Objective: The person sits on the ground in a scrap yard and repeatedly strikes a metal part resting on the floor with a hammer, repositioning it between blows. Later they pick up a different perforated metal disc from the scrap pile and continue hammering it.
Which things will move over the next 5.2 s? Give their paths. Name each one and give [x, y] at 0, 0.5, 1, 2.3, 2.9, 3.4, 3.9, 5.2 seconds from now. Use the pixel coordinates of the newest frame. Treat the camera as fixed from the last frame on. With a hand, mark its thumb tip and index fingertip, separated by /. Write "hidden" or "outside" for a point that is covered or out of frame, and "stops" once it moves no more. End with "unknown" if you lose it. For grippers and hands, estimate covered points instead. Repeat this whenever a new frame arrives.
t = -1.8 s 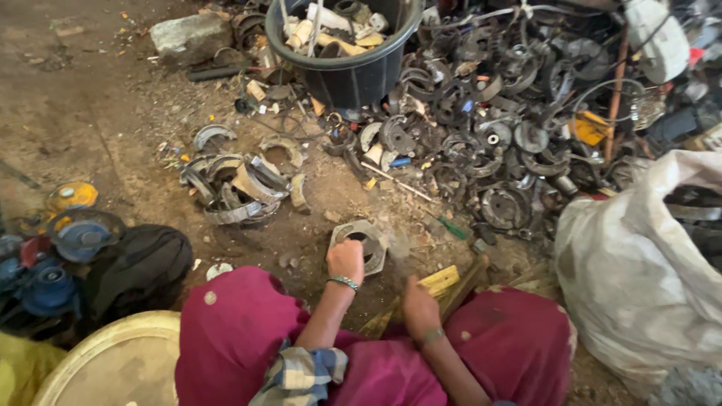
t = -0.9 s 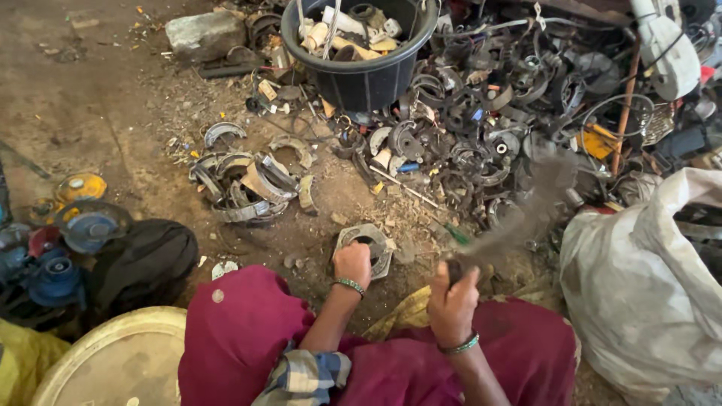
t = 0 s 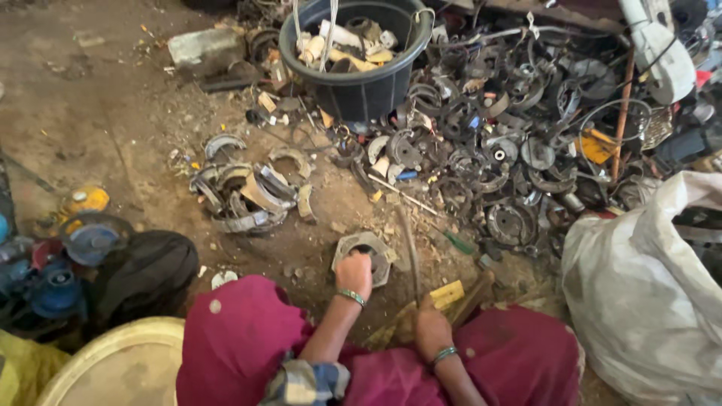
curved machete-like chopping blade: [412, 259] [414, 272] [411, 279] [403, 254] [416, 236] [418, 250] [386, 232] [405, 245]
curved metal brake shoe: [378, 255] [381, 259] [347, 236] [365, 232] [369, 231] [364, 230] [364, 236] [366, 236]
left hand: [364, 260]/[363, 265] [389, 273]/[382, 250] [352, 234]/[344, 228] [357, 228]/[360, 236] [366, 226]/[357, 236] [364, 227]/[361, 234] [361, 231]/[360, 241] [358, 232]/[357, 237]
right hand: [412, 313]/[424, 301] [404, 312]/[411, 314] [400, 322]/[410, 319] [402, 308]/[414, 288] [412, 291]/[424, 273] [411, 290]/[422, 281] [406, 287]/[421, 279] [404, 293]/[414, 286]

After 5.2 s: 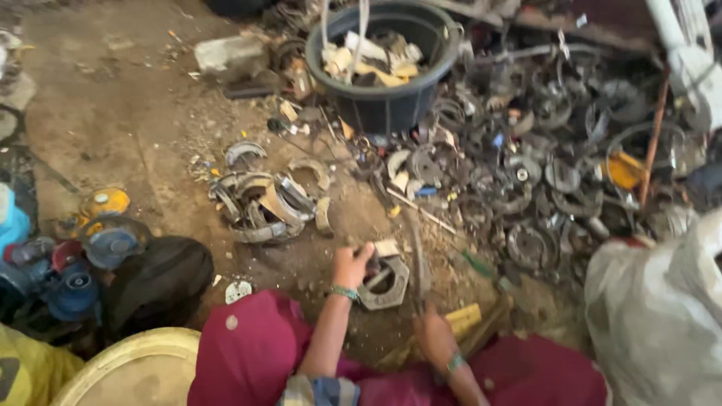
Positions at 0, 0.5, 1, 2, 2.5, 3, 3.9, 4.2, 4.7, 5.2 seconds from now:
curved machete-like chopping blade: [419, 259] [398, 242] [575, 297] [476, 217] [435, 254] [411, 268] [597, 262] [419, 265] [412, 257] [595, 334]
right hand: [416, 309]/[426, 302] [415, 305]/[427, 298] [459, 284]/[471, 274] [445, 298]/[454, 295] [433, 313]/[435, 297] [415, 323]/[426, 303] [476, 286]/[481, 282] [413, 317]/[423, 311] [423, 314]/[431, 297] [464, 295]/[475, 288]

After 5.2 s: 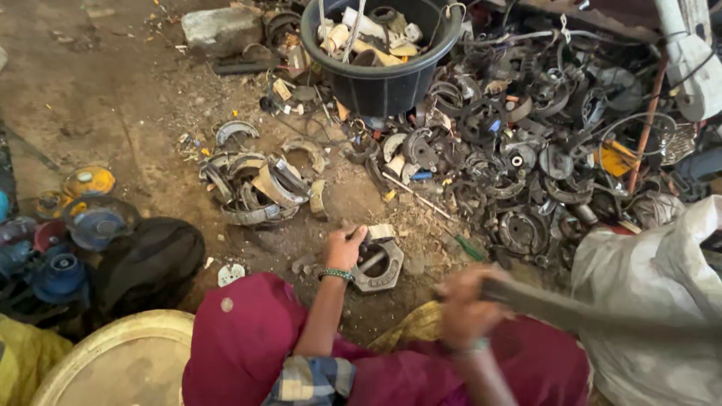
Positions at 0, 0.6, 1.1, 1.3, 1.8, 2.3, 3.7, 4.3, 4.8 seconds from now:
curved machete-like chopping blade: [581, 316] [582, 313] [609, 279] [410, 241] [585, 278] [602, 271] [414, 249] [420, 246] [392, 253]
left hand: [364, 228]/[365, 234] [364, 231]/[363, 233] [364, 228]/[361, 230] [360, 224]/[357, 228] [358, 230]/[354, 230] [361, 232]/[357, 233] [361, 227]/[357, 228] [361, 233]/[357, 231] [350, 231]/[348, 233]
right hand: [457, 278]/[468, 271] [458, 275]/[466, 270] [486, 271]/[488, 269] [411, 289]/[421, 280] [451, 271]/[457, 269] [475, 270]/[480, 268] [411, 291]/[421, 290] [417, 299]/[424, 285] [399, 309]/[410, 305]

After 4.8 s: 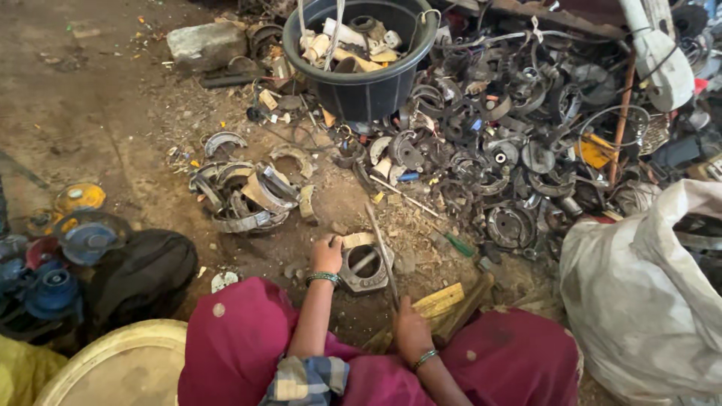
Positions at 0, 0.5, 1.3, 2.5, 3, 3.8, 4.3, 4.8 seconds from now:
curved machete-like chopping blade: [384, 255] [399, 249] [484, 218] [518, 237] [456, 224] [538, 309] [588, 326] [544, 250]
curved metal brake shoe: [357, 239] [366, 239] [371, 246] [376, 252] [376, 252] [379, 256] stops
left hand: [342, 235]/[339, 237] [366, 249]/[356, 234] [365, 257]/[357, 247] [368, 258]/[365, 253] [369, 260]/[366, 257] [371, 263]/[367, 262] stops
right hand: [393, 310]/[403, 305] [397, 301]/[406, 297] [443, 287]/[455, 279] [445, 295]/[455, 292] [432, 295]/[442, 295] [436, 301]/[442, 298] [473, 296]/[475, 295] [455, 291]/[463, 288]

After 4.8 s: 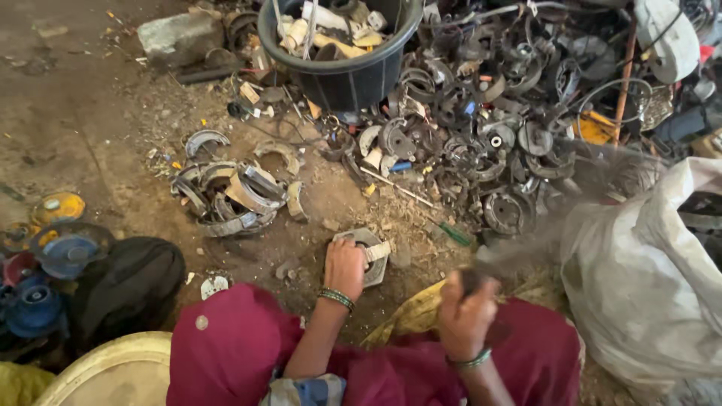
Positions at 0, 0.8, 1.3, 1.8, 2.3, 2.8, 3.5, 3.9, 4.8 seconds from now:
curved machete-like chopping blade: [541, 239] [411, 230] [391, 245] [511, 268] [574, 299] [552, 217] [584, 250] [430, 228] [428, 242]
left hand: [365, 260]/[362, 261] [345, 252]/[347, 256] [351, 250]/[352, 256] stops
right hand: [451, 284]/[459, 281] [409, 286]/[420, 277] [407, 294]/[417, 292] [432, 288]/[441, 275] [460, 275]/[464, 272] [454, 266]/[461, 265] [451, 280]/[458, 280] [424, 284]/[435, 285] [426, 300]/[427, 291]

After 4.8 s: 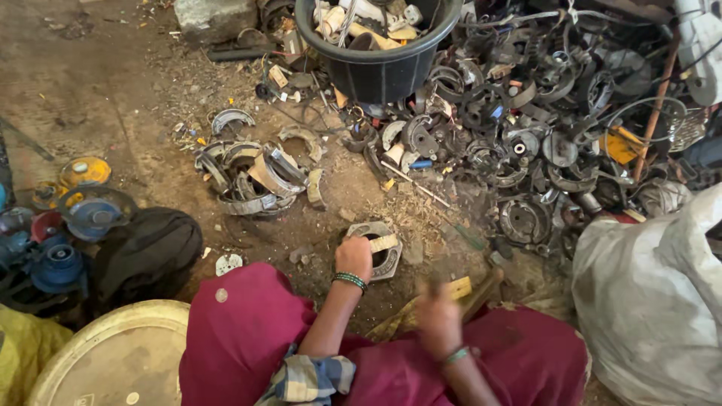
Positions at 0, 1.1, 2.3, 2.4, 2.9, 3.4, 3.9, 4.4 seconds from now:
curved machete-like chopping blade: [440, 242] [542, 249] [465, 236] [400, 247] [438, 241] [486, 232] [460, 231] [425, 232]
right hand: [433, 300]/[435, 291] [450, 286]/[458, 287] [429, 285]/[442, 282] [412, 291]/[425, 286] [422, 286]/[433, 280] [432, 282]/[442, 286] [426, 282]/[436, 282] [416, 282]/[428, 280]

